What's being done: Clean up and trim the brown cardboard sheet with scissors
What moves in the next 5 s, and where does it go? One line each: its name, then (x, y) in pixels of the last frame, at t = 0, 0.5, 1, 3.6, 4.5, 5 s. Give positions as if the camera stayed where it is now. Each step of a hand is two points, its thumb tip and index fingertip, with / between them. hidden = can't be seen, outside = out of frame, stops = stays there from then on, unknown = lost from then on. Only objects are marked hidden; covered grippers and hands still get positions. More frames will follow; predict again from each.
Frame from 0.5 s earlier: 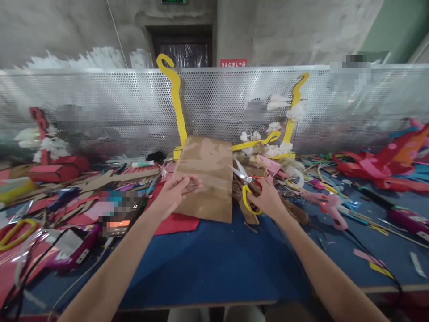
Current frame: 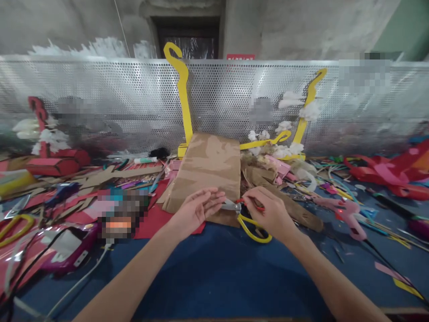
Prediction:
scissors with yellow and red handles: (243, 212) (238, 206) (236, 215) (238, 212) (242, 214) (274, 206)
brown cardboard sheet: (209, 174) (209, 174) (209, 174) (209, 174) (208, 176) (216, 182)
left hand: (210, 194)/(216, 192) (216, 201)/(218, 199) (215, 199)/(226, 204) (202, 191)/(217, 196) (171, 190)/(168, 194) (172, 188)/(170, 186)
right hand: (245, 201)/(242, 203) (214, 202)/(215, 209) (223, 199)/(225, 208) (266, 148)/(268, 152) (253, 227)/(248, 211) (279, 219)/(283, 201)

